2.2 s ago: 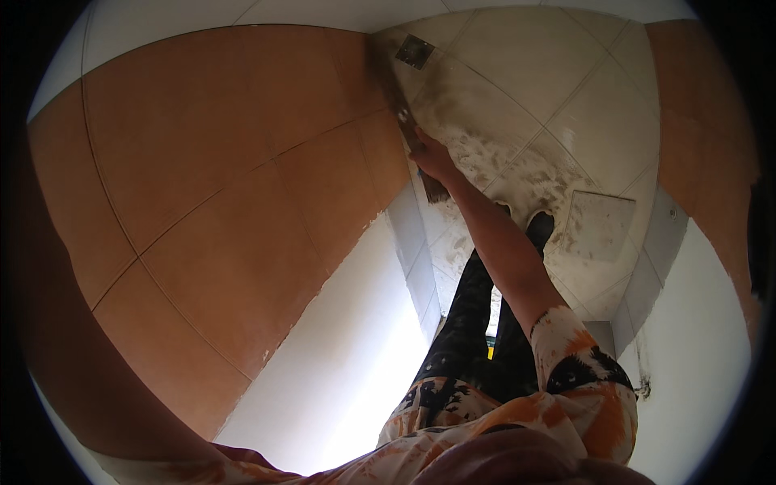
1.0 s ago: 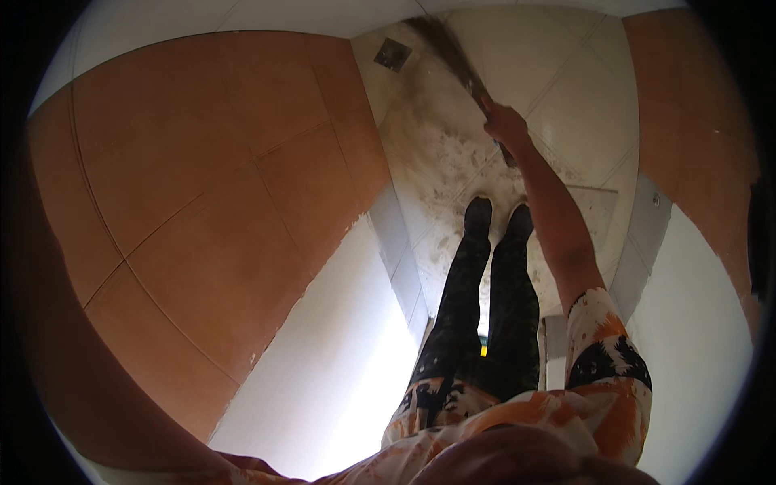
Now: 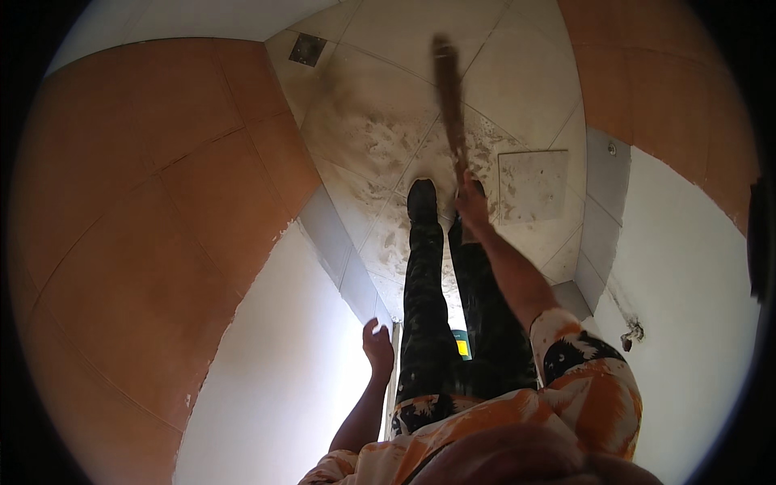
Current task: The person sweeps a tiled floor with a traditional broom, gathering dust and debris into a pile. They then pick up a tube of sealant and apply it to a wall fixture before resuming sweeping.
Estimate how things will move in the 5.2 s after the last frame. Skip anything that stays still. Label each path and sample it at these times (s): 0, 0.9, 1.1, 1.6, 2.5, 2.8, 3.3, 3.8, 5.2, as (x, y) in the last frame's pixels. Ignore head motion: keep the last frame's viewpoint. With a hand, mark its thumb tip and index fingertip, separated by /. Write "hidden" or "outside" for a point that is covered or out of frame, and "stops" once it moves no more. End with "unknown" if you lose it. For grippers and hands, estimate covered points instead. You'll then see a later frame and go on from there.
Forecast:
brown stick broom: (455, 127) (467, 132) (458, 167) (415, 152) (405, 131) (408, 134) (427, 151) (472, 160) (520, 189)
left hand: (384, 328)/(375, 321) (490, 300)/(484, 287) (483, 305)/(486, 297) (484, 296)/(484, 290) (488, 294)/(484, 287) (492, 290)/(491, 283) (493, 288)/(491, 283) (492, 287)/(491, 278) (440, 295)/(439, 285)
right hand: (459, 197)/(471, 165) (501, 201)/(507, 175) (513, 228)/(513, 204) (462, 157)/(454, 140) (446, 137)/(436, 120) (454, 152)/(446, 130) (483, 152)/(470, 135) (528, 167)/(519, 151) (493, 240)/(494, 239)

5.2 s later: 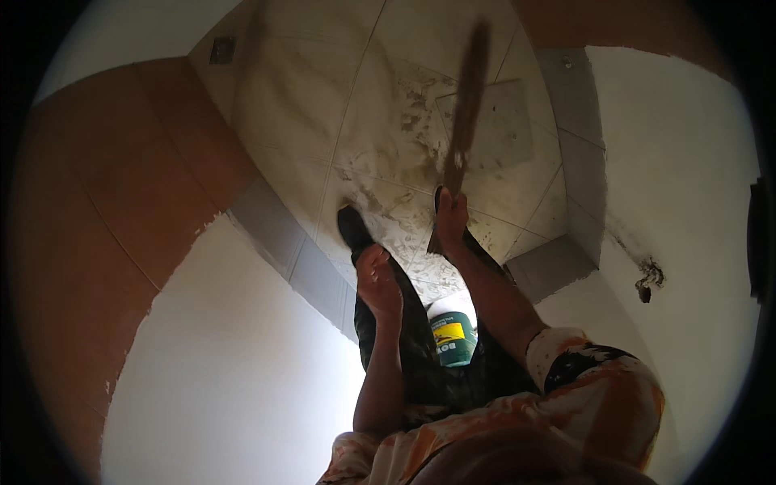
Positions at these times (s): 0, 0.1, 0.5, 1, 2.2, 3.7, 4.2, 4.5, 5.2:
brown stick broom: (463, 127) (480, 160) (390, 141) (392, 146) (416, 95) (387, 126) (387, 103) (333, 137) (497, 70)
left hand: (382, 263)/(378, 252) (365, 270)/(361, 260) (339, 274)/(330, 264) (347, 275)/(338, 265) (361, 260)/(356, 250) (343, 252)/(336, 246) (339, 254)/(330, 246) (340, 255)/(332, 246) (351, 247)/(345, 238)
right hand: (444, 192)/(448, 192) (443, 202)/(449, 206) (367, 200)/(382, 199) (381, 199)/(392, 200) (403, 141)/(429, 123) (376, 200)/(386, 170) (371, 173)/(390, 147) (361, 208)/(363, 177) (482, 122)/(502, 101)

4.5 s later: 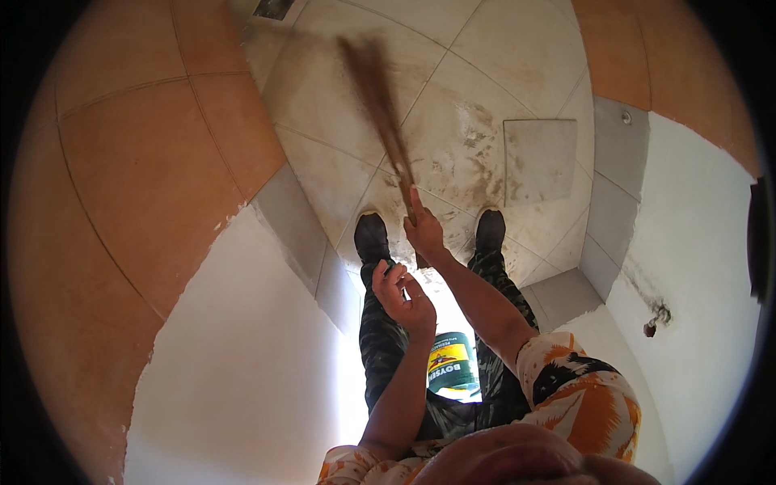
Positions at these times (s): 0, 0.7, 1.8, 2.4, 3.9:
brown stick broom: (390, 136) (565, 108) (437, 34) (386, 150) (408, 29)
left hand: (405, 278)/(399, 268) (416, 270)/(411, 259) (424, 268)/(416, 255) (421, 274)/(413, 261) (409, 268)/(403, 254)
right hand: (409, 222)/(419, 188) (542, 154)/(562, 139) (430, 89)/(446, 54) (465, 204)/(451, 175) (434, 81)/(448, 54)

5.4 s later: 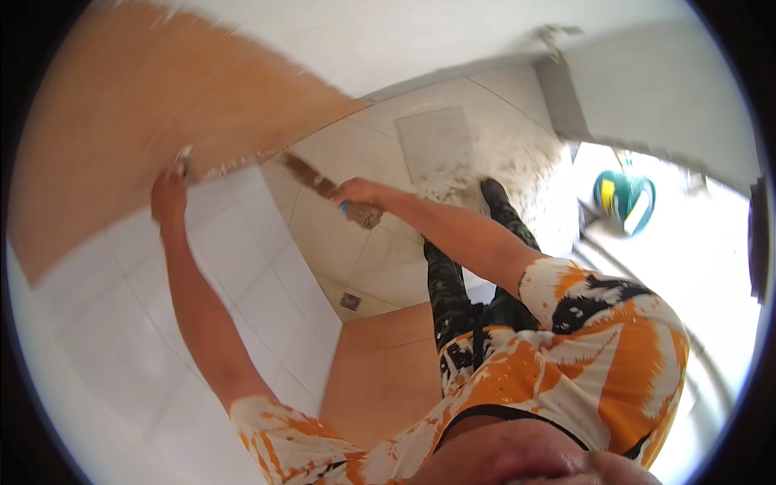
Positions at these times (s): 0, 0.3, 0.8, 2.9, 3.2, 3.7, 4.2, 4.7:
brown stick broom: (325, 188) (372, 195) (461, 181) (575, 231) (576, 165) (548, 58) (497, 28) (574, 91)
left hand: (180, 166)/(177, 167) (173, 170)/(169, 177) (184, 176)/(180, 176) (493, 238)/(503, 219) (556, 188)/(567, 166) (536, 44)/(526, 36) outside (559, 156)/(558, 146)
right hand: (334, 202)/(339, 202) (369, 220)/(370, 218) (444, 203)/(443, 200) (557, 251)/(558, 246) (564, 164)/(553, 162) (589, 205)/(584, 200) (558, 260)/(559, 259) (580, 235)/(578, 242)

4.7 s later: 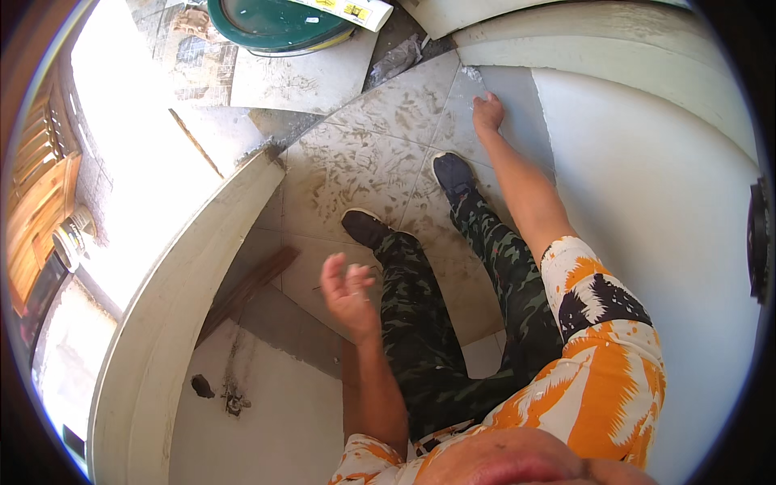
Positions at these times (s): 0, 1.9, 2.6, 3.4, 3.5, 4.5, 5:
white and yellow sealant tube: (349, 7) (349, 7) (349, 7) (349, 7) (349, 7) (349, 7) (308, 0)
crumpled white paper scrap: (470, 74) (393, 60) (187, 0) hidden hidden hidden hidden
left hand: (345, 277)/(332, 265) (368, 201)/(371, 194) (287, 90)/(293, 89) (251, 5)/(247, 13) (251, 4)/(246, 12) (258, 58)/(250, 63) (310, 180)/(308, 175)
right hand: (475, 97)/(486, 94) (402, 22)/(356, 13) outside outside (199, 1)/(200, 2) outside (287, 27)/(293, 13)

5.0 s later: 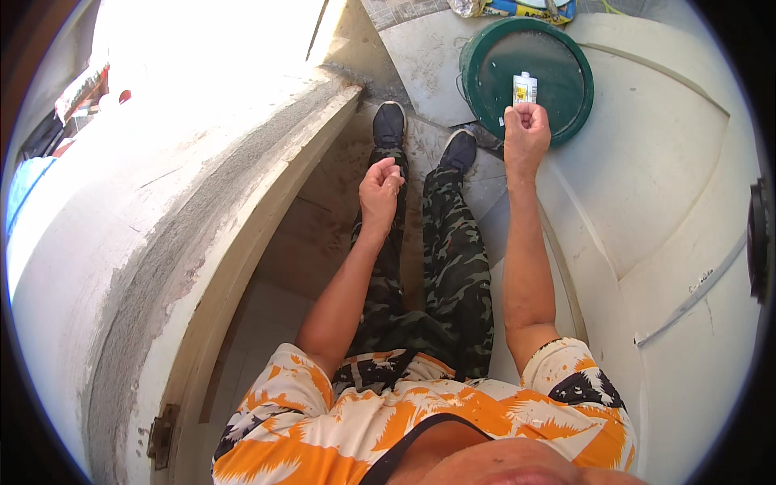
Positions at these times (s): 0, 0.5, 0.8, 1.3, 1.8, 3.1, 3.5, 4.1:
white and yellow sealant tube: (524, 103) (512, 146) (458, 278) (422, 340) (426, 383) (341, 422) (317, 412) (277, 377)
left hand: (397, 174)/(394, 164) (323, 313)/(322, 303) (289, 343)/(290, 339) outside unknown
right hand: (501, 108)/(511, 102) (496, 148)/(532, 137) (481, 264)/(455, 253) (433, 323)/(417, 320) (441, 370)/(423, 368) (338, 416)/(336, 404) (313, 404)/(315, 397) (271, 367)/(277, 371)

